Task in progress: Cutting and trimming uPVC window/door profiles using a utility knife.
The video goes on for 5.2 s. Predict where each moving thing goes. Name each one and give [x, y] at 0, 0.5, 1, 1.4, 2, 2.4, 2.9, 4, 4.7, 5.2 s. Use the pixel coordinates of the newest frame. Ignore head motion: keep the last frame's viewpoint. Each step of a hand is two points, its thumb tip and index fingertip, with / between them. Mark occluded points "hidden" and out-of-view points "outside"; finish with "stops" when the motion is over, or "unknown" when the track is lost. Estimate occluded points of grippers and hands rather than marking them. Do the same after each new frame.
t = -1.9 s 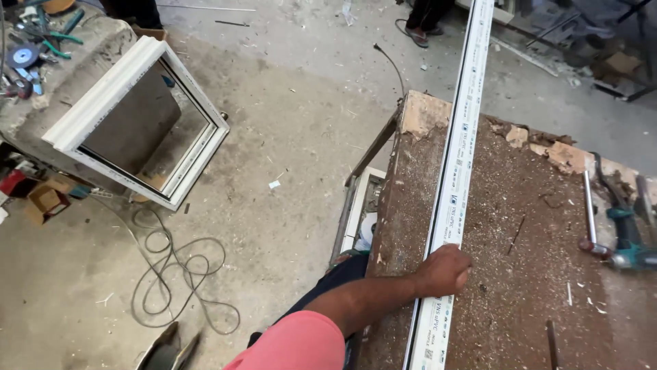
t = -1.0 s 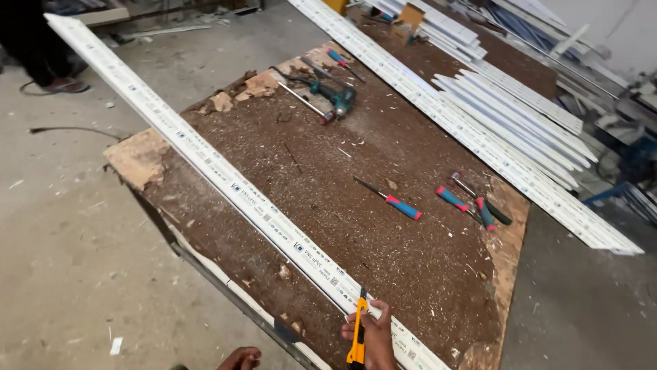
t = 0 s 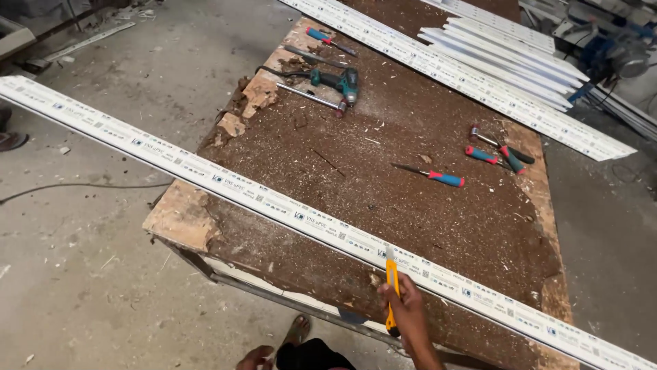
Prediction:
long white uPVC profile with printed film: [339, 234] [267, 172] [204, 140] [167, 131] [168, 127] [132, 103] [154, 135] [124, 93] stops
yellow utility knife: [392, 290] [314, 207] [317, 215] [286, 224] [255, 234] [221, 199] [195, 130] [163, 141] [162, 143] [163, 147]
left hand: [267, 354]/[267, 344] [262, 281]/[265, 275] [276, 225]/[283, 208] [241, 213]/[261, 191] [147, 139]/[147, 142] [164, 151]/[163, 155] [173, 183]/[175, 186] [120, 145]/[119, 153] [119, 149]/[118, 157] [113, 147]/[106, 160]
right hand: [383, 285]/[387, 272] [309, 208]/[309, 201] [314, 211]/[316, 207] [284, 219]/[295, 216] [255, 229]/[263, 229] [219, 196]/[230, 193] [193, 129]/[202, 127] [163, 144]/[151, 142] [160, 147]/[148, 145] [163, 152]/[147, 149]

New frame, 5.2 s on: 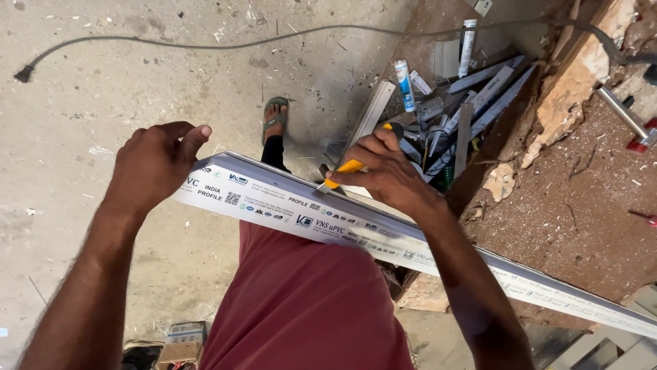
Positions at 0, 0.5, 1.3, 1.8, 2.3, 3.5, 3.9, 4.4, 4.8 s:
long white uPVC profile with printed film: [395, 243] [412, 250] [384, 246] [452, 280] [452, 280] [414, 247] [396, 246] [395, 258] [411, 260]
yellow utility knife: [354, 164] [341, 156] [281, 100] [330, 132] [375, 164] [342, 158] [302, 131] [325, 173] [361, 194]
left hand: [207, 130]/[198, 149] [204, 127]/[195, 142] [168, 113]/[175, 118] [255, 142]/[236, 106] [210, 96]/[200, 74] [225, 115]/[223, 110] [202, 110]/[206, 100] [225, 119]/[228, 115] [231, 123]/[231, 120]
right hand: [360, 182]/[328, 181] [341, 171]/[310, 175] [270, 123]/[238, 119] [324, 145]/[310, 124] [374, 174]/[356, 159] [332, 176]/[309, 173] [307, 145]/[292, 121] [328, 183]/[321, 157] [371, 200]/[349, 185]

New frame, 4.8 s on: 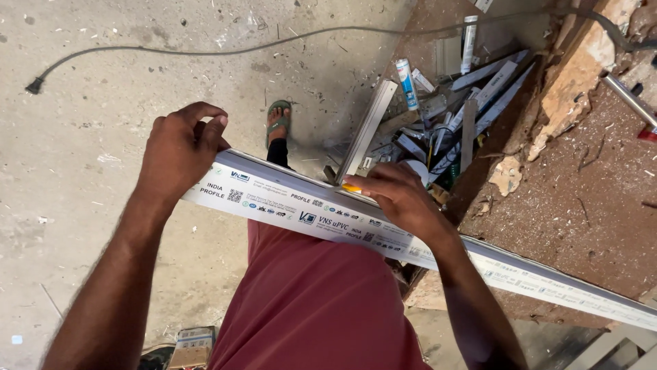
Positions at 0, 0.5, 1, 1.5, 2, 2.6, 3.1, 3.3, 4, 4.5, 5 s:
long white uPVC profile with printed film: [406, 245] [416, 245] [417, 243] [409, 242] [402, 240] [402, 234] [374, 230] [369, 234] [399, 258] [425, 271] [446, 257]
yellow utility knife: [359, 188] [378, 174] [360, 166] [324, 144] [305, 131] [292, 118] [263, 84] [290, 96] [420, 202] [421, 289] [419, 272]
left hand: [224, 121]/[224, 118] [230, 122]/[227, 121] [223, 122]/[222, 121] [210, 114]/[212, 107] [197, 108]/[202, 102] [189, 106]/[197, 101] [181, 108]/[189, 100] [209, 117]/[210, 107] [311, 128]/[314, 104] [292, 254]/[294, 218] [307, 198]/[322, 169]
right hand: [370, 194]/[346, 179] [376, 189]/[348, 184] [358, 183]/[333, 180] [328, 161]/[291, 165] [310, 149]/[275, 154] [292, 138]/[265, 148] [268, 131]/[237, 109] [292, 109]/[282, 86] [418, 208]/[426, 195] [421, 281]/[422, 280] [429, 266]/[430, 259]

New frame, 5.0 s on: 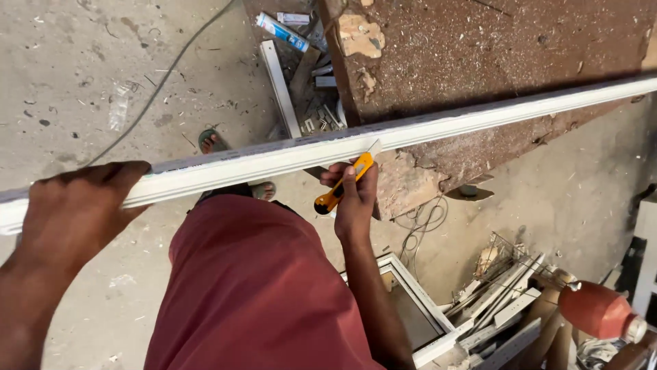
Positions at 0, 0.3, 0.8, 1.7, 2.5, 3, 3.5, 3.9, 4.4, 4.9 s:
long white uPVC profile with printed film: [328, 150] [361, 123] [369, 114] [367, 111] [367, 114] [364, 114] [355, 116] [344, 110] [348, 112] [338, 110]
yellow utility knife: [347, 180] [362, 177] [399, 158] [454, 119] [455, 118] [445, 120] [434, 121] [354, 141] [418, 126] [420, 120]
left hand: [146, 206]/[139, 172] [144, 182]/[130, 150] [135, 171]/[119, 146] [129, 168]/[121, 137] [131, 171]/[123, 137] [133, 169]/[120, 138] [124, 172]/[116, 136] [120, 167]/[106, 132] [132, 165]/[122, 130] [121, 162]/[108, 126]
right hand: [351, 167]/[350, 160] [366, 172]/[371, 157] [401, 161]/[421, 143] [460, 125]/[465, 109] [461, 125]/[466, 111] [447, 128]/[453, 113] [436, 134]/[440, 118] [363, 156]/[359, 140] [416, 134]/[431, 115] [418, 131]/[433, 110]

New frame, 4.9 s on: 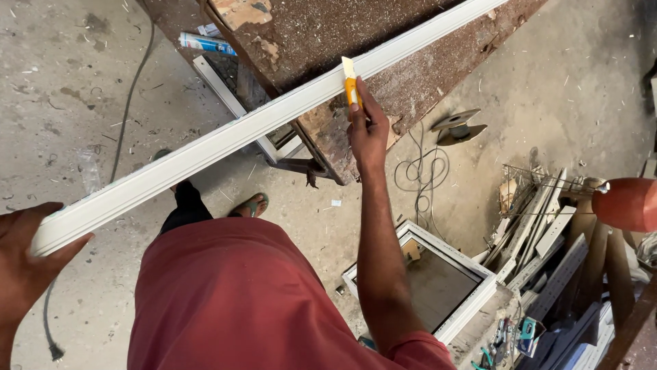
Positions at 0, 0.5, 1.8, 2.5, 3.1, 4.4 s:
long white uPVC profile with printed film: [272, 115] [277, 119] [288, 117] [259, 149] [234, 157] [238, 179]
yellow utility knife: [352, 95] [360, 94] [310, 127] [281, 154] [198, 188] [139, 213]
left hand: [85, 233]/[60, 207] [86, 236]/[63, 209] [91, 244]/[61, 229] [107, 242]/[78, 219] [42, 289]/[22, 246] [42, 300]/[19, 266]
right hand: [354, 106]/[360, 80] [365, 108]/[368, 84] [318, 139]/[316, 113] [292, 165]/[288, 147] [210, 205]/[198, 181] [136, 219]/[150, 212]

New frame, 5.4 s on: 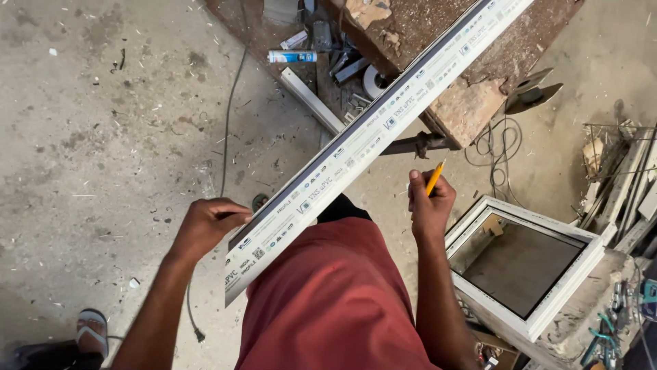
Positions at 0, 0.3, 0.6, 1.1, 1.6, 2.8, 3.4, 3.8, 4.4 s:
long white uPVC profile with printed film: [375, 139] [381, 114] [416, 70] [418, 71] [427, 67] [328, 177] [336, 182] [329, 200] [351, 191]
yellow utility knife: [433, 180] [456, 135] [473, 53] outside outside outside outside outside outside
left hand: [248, 216]/[251, 210] [300, 159]/[300, 157] [363, 96]/[362, 96] [391, 72]/[389, 71] [385, 66]/[379, 78] [373, 81]/[369, 82] [368, 102]/[364, 102] [388, 80]/[389, 82] [419, 67]/[418, 66]
right hand: [414, 173]/[414, 186] [437, 128]/[436, 141] [452, 49]/[456, 56] outside outside outside outside outside outside

